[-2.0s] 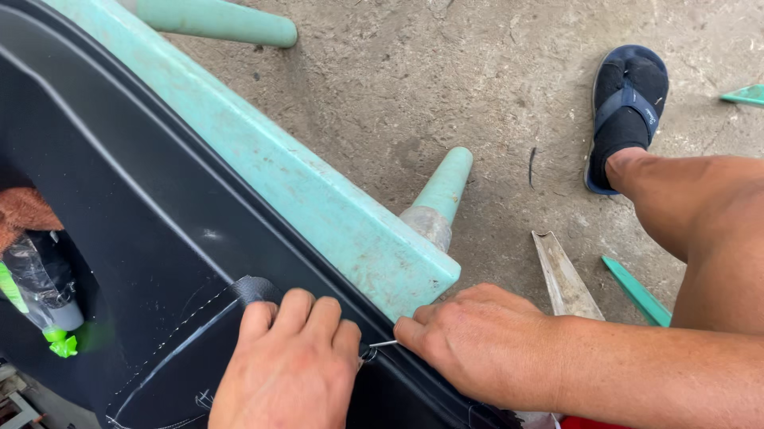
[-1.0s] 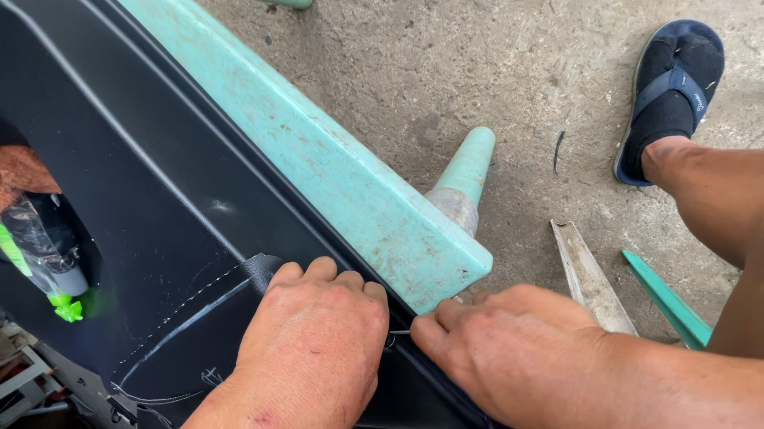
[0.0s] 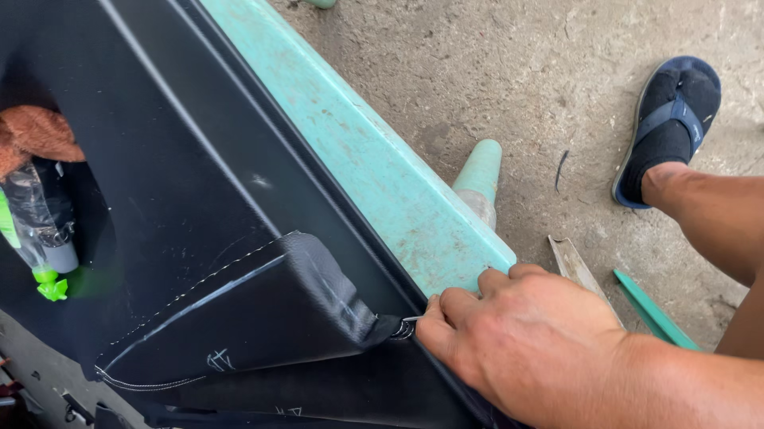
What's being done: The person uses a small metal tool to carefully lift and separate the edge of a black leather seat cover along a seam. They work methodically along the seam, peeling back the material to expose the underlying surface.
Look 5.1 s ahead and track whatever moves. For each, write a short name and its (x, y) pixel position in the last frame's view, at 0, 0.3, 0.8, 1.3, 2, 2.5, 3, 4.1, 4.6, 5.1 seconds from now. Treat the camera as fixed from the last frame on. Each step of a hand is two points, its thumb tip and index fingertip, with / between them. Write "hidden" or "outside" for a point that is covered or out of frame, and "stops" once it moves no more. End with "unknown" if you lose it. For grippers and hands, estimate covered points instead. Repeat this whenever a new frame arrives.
small metal tool with blue handle: (414, 318) (398, 309) hidden hidden (408, 304) (417, 314) (412, 323) (410, 325) (571, 277) (421, 317)
left hand: (363, 357)/(361, 336) (360, 355)/(354, 336) (369, 364)/(365, 344) (360, 359)/(359, 336) (387, 325)/(389, 306) (390, 332)/(386, 311) (395, 333)/(391, 318) (383, 334)/(378, 311) (384, 329)/(384, 306) (387, 347)/(382, 328)
right hand: (496, 359)/(470, 333) (462, 326)/(445, 314) (451, 317)/(439, 306) (451, 319)/(441, 307) (457, 315)/(454, 307) (484, 349)/(447, 312) (468, 345)/(448, 334) (476, 356)/(457, 338) (461, 349)/(455, 336) (462, 340)/(450, 325)

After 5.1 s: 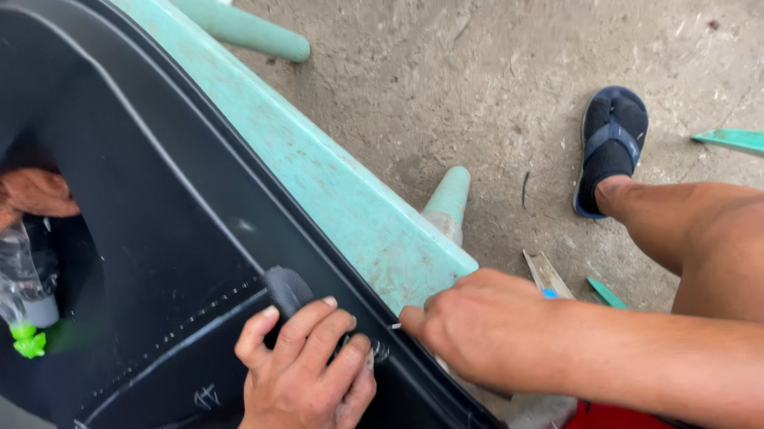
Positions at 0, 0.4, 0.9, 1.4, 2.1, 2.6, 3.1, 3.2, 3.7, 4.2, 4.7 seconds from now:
small metal tool with blue handle: (398, 325) (386, 330) (385, 331) (524, 281) (388, 347) (380, 346) (492, 254) (499, 268) (379, 337) (501, 258) (444, 296)
left hand: (370, 357)/(364, 339) (365, 344)/(357, 333) (352, 334)/(350, 330) (363, 344)/(357, 337) (361, 351)/(318, 324) (367, 345)/(337, 316) (362, 339)/(352, 332) (361, 344)/(348, 331) (363, 355)/(353, 334) (362, 341)/(348, 328) (364, 355)/(356, 341)
right hand: (436, 341)/(424, 329) (439, 353)/(424, 339) (426, 361)/(413, 338) (429, 351)/(425, 339) (442, 374)/(410, 333) (436, 369)/(426, 351) (402, 348)/(402, 342) (411, 349)/(403, 336) (444, 360)/(412, 341) (411, 349)/(407, 340) (404, 347)/(407, 339)

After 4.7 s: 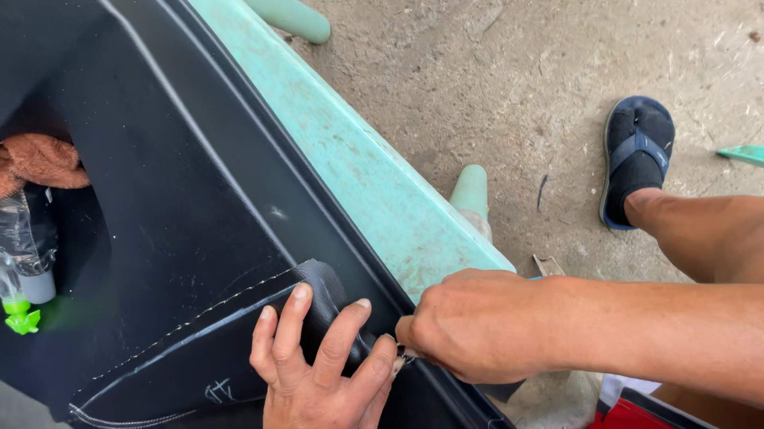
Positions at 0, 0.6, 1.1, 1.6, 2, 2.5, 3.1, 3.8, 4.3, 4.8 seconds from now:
small metal tool with blue handle: (477, 306) (410, 343) (405, 345) (407, 347) (404, 345) (548, 284) (516, 254) (408, 349) (401, 342) (534, 278)
left hand: (392, 361)/(386, 346) (394, 356)/(387, 342) (395, 351)/(387, 346) (390, 349)/(383, 347) (389, 347)/(382, 345) (394, 351)/(374, 335) (385, 351)/(381, 339) stops
right hand: (438, 356)/(439, 348) (473, 376)/(442, 348) (469, 379)/(439, 349) (467, 386)/(431, 350) (462, 381)/(438, 354) (456, 369)/(427, 349) (442, 344)/(420, 332) (463, 379)/(445, 355) (453, 386)/(439, 356) (438, 356)/(428, 345)

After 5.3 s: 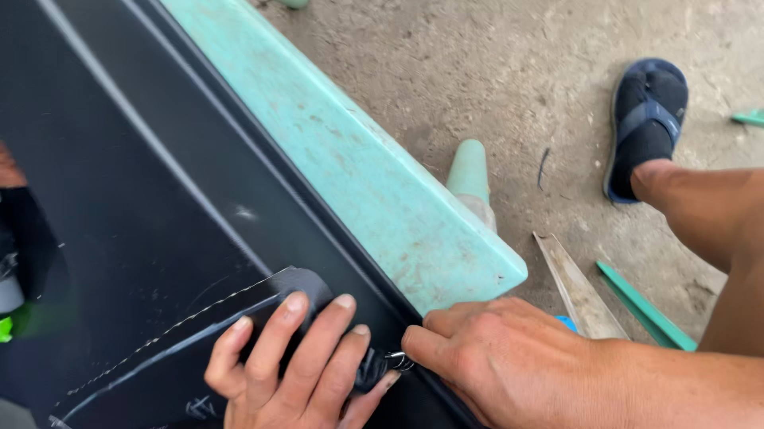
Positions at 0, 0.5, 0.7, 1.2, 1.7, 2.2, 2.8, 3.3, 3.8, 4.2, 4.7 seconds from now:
small metal tool with blue handle: (396, 354) (564, 313) (536, 268) (393, 342) (391, 365) (392, 359) (395, 361) (378, 359) (498, 243) (367, 358) (377, 367)
left hand: (390, 373)/(358, 336) (397, 364)/(361, 323) (399, 360)/(356, 325) (380, 365)/(373, 353) (389, 369)/(348, 343) (390, 375)/(346, 333) (388, 374)/(343, 336) (385, 370)/(340, 336) (387, 370)/(332, 352) (382, 370)/(361, 364) (372, 364)/(353, 359)
right hand: (464, 395)/(448, 368) (438, 388)/(430, 364) (436, 368)/(418, 354) (426, 354)/(432, 344) (456, 402)/(439, 375) (456, 395)/(442, 368) (457, 395)/(439, 367) (433, 398)/(418, 370) (421, 361)/(414, 356) (392, 370)/(403, 361) (414, 385)/(409, 372)

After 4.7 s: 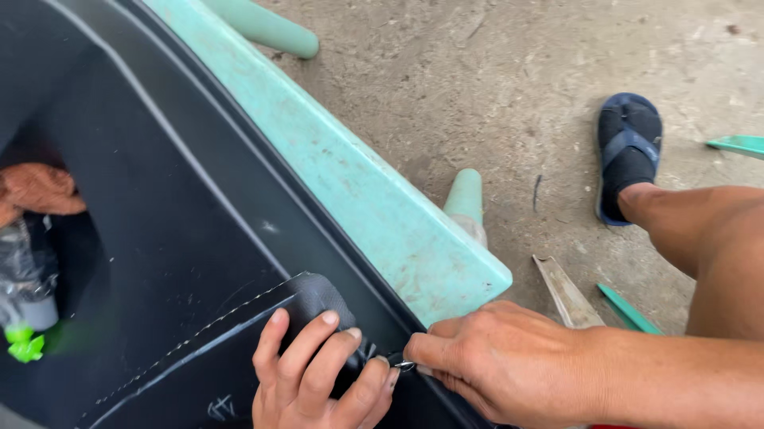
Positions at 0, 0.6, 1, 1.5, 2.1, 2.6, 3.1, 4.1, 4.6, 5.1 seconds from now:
small metal tool with blue handle: (405, 365) (396, 352) (516, 263) (394, 378) (628, 251) (404, 369) (404, 370) (504, 250) (410, 358) (402, 363)
left hand: (399, 363)/(383, 357) (396, 371)/(384, 356) (399, 361)/(369, 359) (402, 387)/(369, 369) (379, 377)/(313, 356) (395, 382)/(329, 347) (388, 383)/(321, 352) (394, 375)/(322, 343) stops
right hand: (440, 380)/(434, 369) (447, 375)/(435, 360) (428, 358)/(413, 349) (415, 387)/(425, 377) (489, 338)/(445, 292) (473, 391)/(446, 367) (475, 403)/(426, 366) (447, 368)/(453, 358) (490, 387)/(420, 349) (483, 394)/(420, 356)

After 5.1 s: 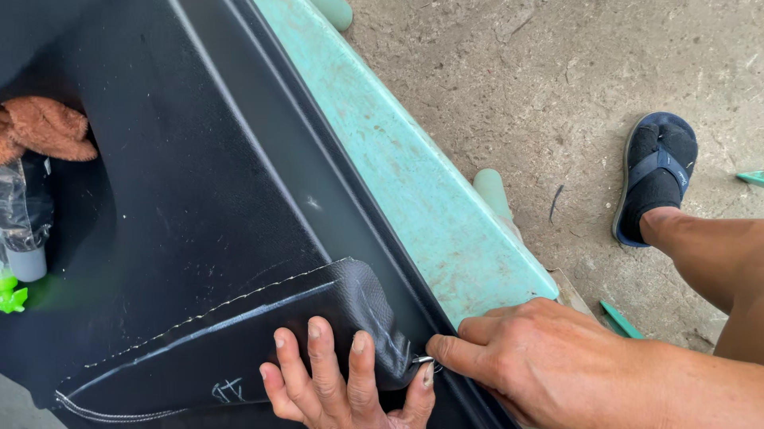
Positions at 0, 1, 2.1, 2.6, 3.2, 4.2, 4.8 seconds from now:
small metal tool with blue handle: (425, 359) hidden (425, 359) (418, 361) (411, 361) (422, 378) (406, 373)
left hand: (425, 365)/(359, 327) (421, 357)/(355, 317) (391, 374)/(314, 288) (396, 370)/(327, 288) (399, 382)/(332, 288) (405, 369)/(348, 293) (412, 383)/(343, 300)
right hand: (505, 396)/(443, 353) (458, 351)/(449, 353) (481, 401)/(446, 367) (462, 396)/(468, 388) (437, 378)/(456, 382) (465, 409)/(430, 387) (442, 407)/(428, 393)

